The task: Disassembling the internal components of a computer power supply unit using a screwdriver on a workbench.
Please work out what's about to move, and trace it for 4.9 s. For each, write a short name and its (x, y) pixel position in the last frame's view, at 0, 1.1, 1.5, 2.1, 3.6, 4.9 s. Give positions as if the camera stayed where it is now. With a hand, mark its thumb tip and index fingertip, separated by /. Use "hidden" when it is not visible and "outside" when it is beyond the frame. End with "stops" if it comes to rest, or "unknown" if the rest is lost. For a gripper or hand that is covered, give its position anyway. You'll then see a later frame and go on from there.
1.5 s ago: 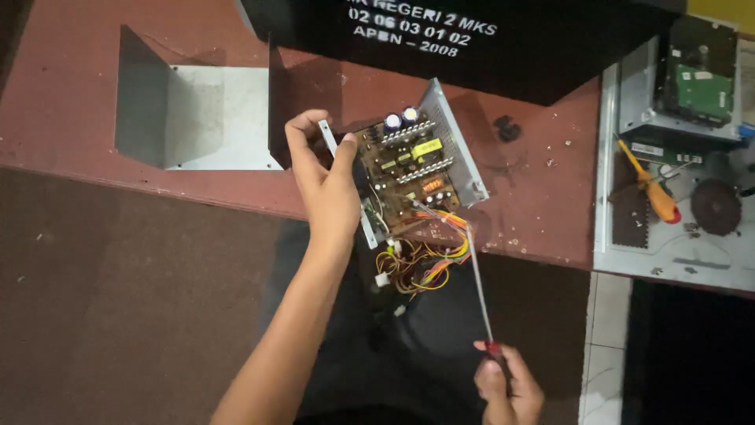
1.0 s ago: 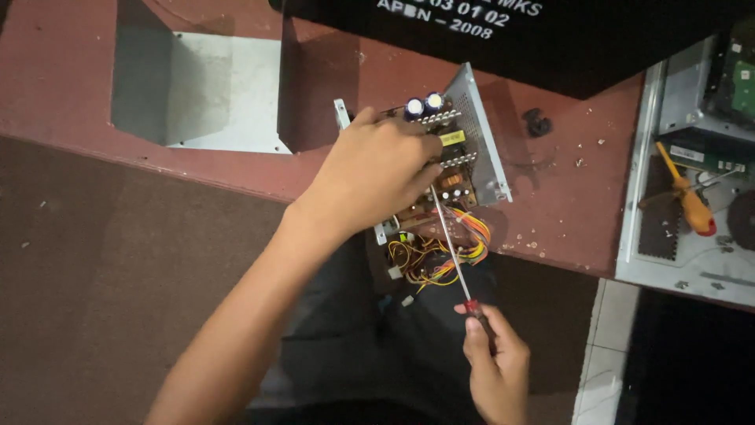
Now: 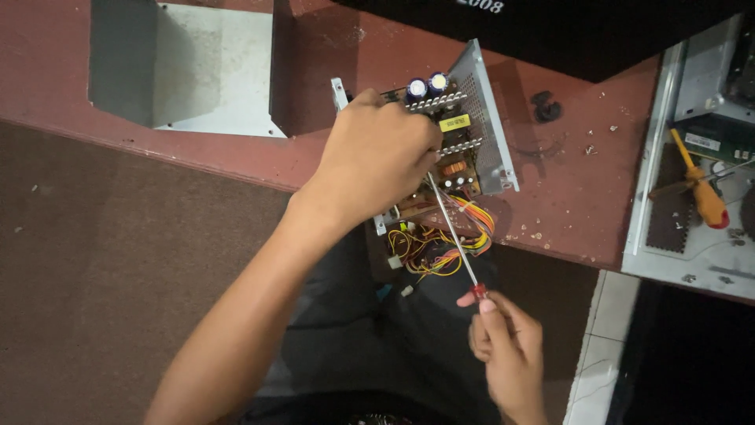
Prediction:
red-handled screwdriver: (466, 261) (454, 257) (467, 260) (448, 254) (450, 256) (476, 256)
left hand: (421, 141)/(407, 161) (430, 143)/(415, 161) (432, 147)/(415, 162) (409, 160)/(412, 160) (405, 174)/(433, 148) (413, 153)/(425, 156)
right hand: (485, 303)/(459, 303) (463, 304)/(460, 283) (474, 300)/(478, 284) (445, 297)/(456, 285) (444, 296)/(459, 274) (486, 300)/(476, 281)

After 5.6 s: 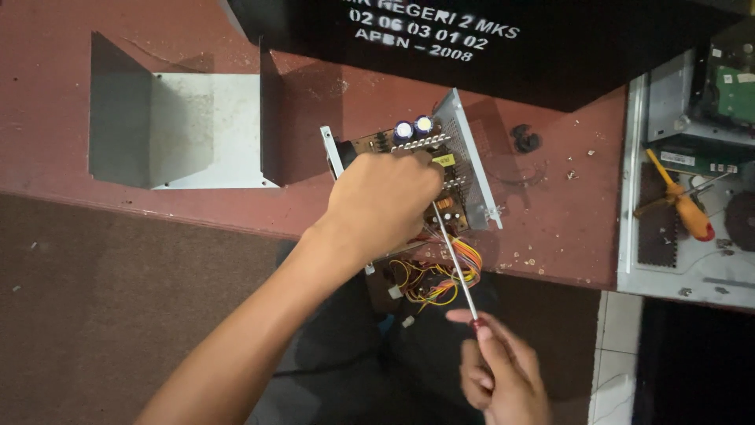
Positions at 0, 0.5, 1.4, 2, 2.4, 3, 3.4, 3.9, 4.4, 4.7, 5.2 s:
red-handled screwdriver: (464, 287) (457, 290) (453, 289) (455, 294) (455, 291) (448, 301) (447, 294) (451, 296) (455, 294) stops
right hand: (481, 329)/(451, 314) (470, 331)/(448, 338) (467, 329)/(442, 339) (471, 326)/(447, 332) (454, 328)/(454, 324) (448, 345)/(438, 344) (450, 342)/(437, 344) (454, 345)/(443, 347) (473, 333)/(448, 345) (449, 342)/(463, 339) (452, 336)/(469, 340)

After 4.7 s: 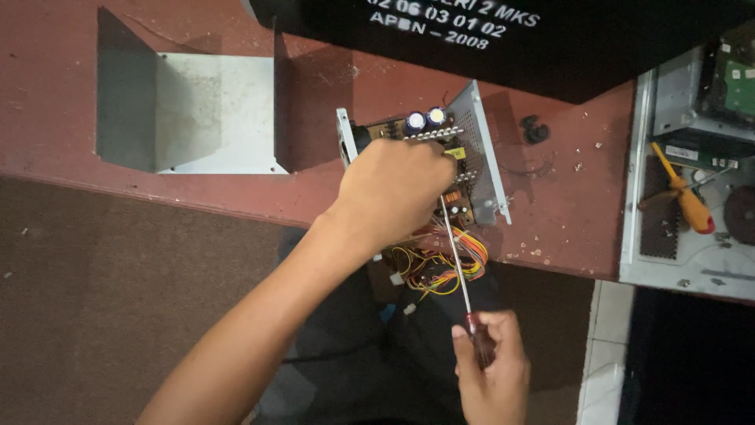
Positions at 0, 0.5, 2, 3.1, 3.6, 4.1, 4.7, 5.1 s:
red-handled screwdriver: (462, 282) (466, 282) (496, 275) (487, 275) (471, 273) (469, 278) (483, 280) (485, 276)
left hand: (411, 184)/(420, 192) (411, 184)/(421, 193) (420, 185)/(444, 178) (473, 286)/(459, 270) (412, 213)/(415, 198) (393, 205)/(414, 196) stops
right hand: (458, 330)/(471, 327) (461, 324)/(478, 328) (515, 315)/(503, 317) (500, 314)/(492, 314) (474, 314)/(468, 309) (470, 321)/(466, 314) (488, 318)/(474, 327) (498, 311)/(476, 324)

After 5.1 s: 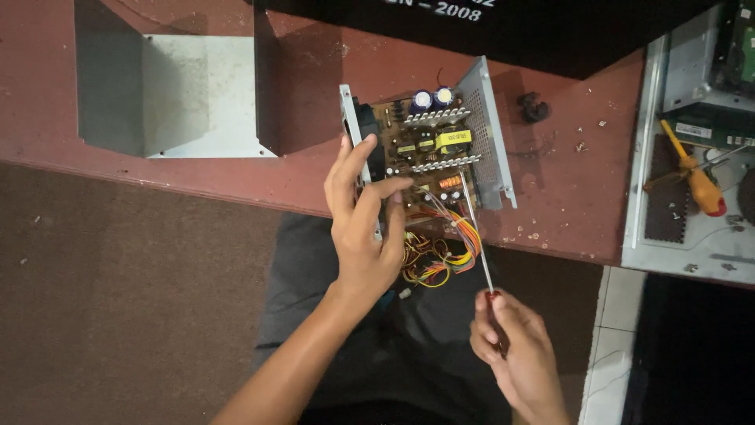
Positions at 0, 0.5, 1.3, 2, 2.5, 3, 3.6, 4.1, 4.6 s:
left hand: (390, 191)/(410, 183) (455, 178)/(443, 154) (424, 165)/(438, 165) (424, 166)/(438, 169) (422, 166)/(435, 174) (422, 169)/(437, 174) (426, 169)/(439, 169) (437, 165)/(445, 162) (431, 164)/(444, 160)
right hand: (498, 298)/(476, 311) (498, 297)/(478, 300) (482, 292)/(480, 291) (493, 295)/(479, 288) (504, 301)/(482, 274) (489, 299)/(507, 271) (513, 305)/(515, 275) (514, 305)/(526, 267) (502, 299)/(522, 267)

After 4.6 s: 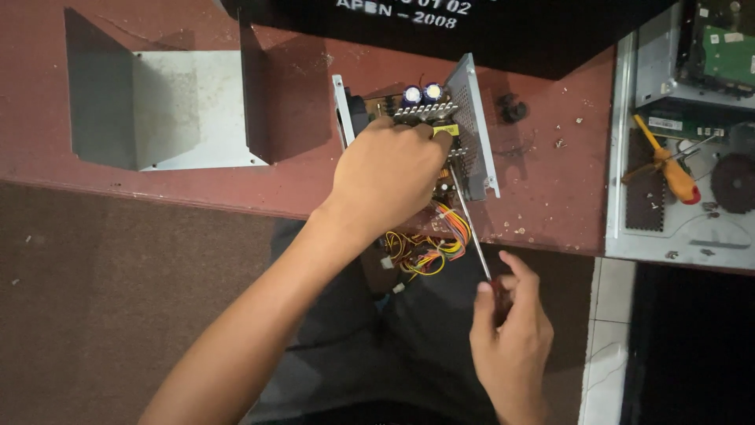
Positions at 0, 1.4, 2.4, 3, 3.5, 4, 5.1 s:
red-handled screwdriver: (479, 250) (559, 257) (498, 256) (496, 255) (498, 258) (497, 257) (497, 244)
left hand: (413, 161)/(425, 157) (403, 253)/(376, 132) (428, 149)/(453, 136) (428, 146)/(448, 137) (423, 147)/(454, 134) (419, 155)/(449, 142) (421, 152)/(456, 137)
right hand: (487, 288)/(504, 255) (525, 289)/(531, 297) (507, 282)/(506, 257) (507, 283)/(504, 258) (510, 283)/(507, 260) (507, 282)/(507, 259) (509, 266)/(516, 248)

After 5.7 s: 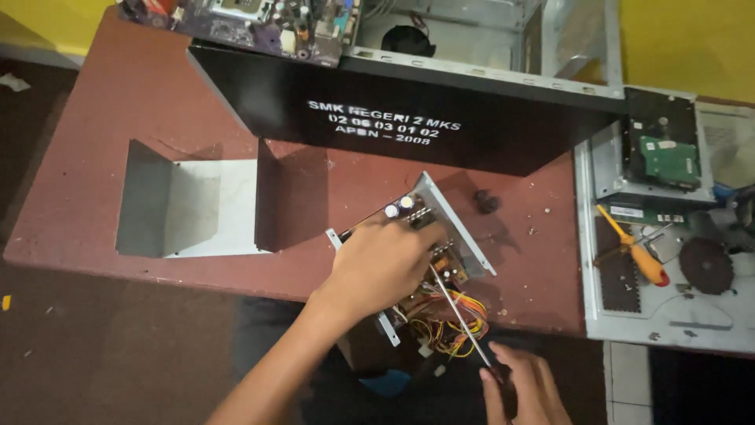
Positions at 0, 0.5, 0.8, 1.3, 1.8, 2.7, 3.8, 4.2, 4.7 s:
red-handled screwdriver: (472, 338) (477, 355) (462, 353) (437, 351) (413, 326) (408, 328) (404, 332) (416, 333) (414, 334)
open power supply unit with circuit board and wires: (410, 256) (408, 262) (395, 241) (399, 252) (407, 252) (404, 254) stops
left hand: (415, 249)/(430, 242) (411, 261)/(428, 246) (367, 287)/(380, 284) (393, 234)/(386, 221) (385, 230)/(394, 227) (371, 225)/(379, 231) (363, 229)/(377, 232) (371, 225)/(372, 233) (371, 226)/(373, 233)
right hand: (488, 370)/(491, 346) (492, 394)/(497, 363) unknown

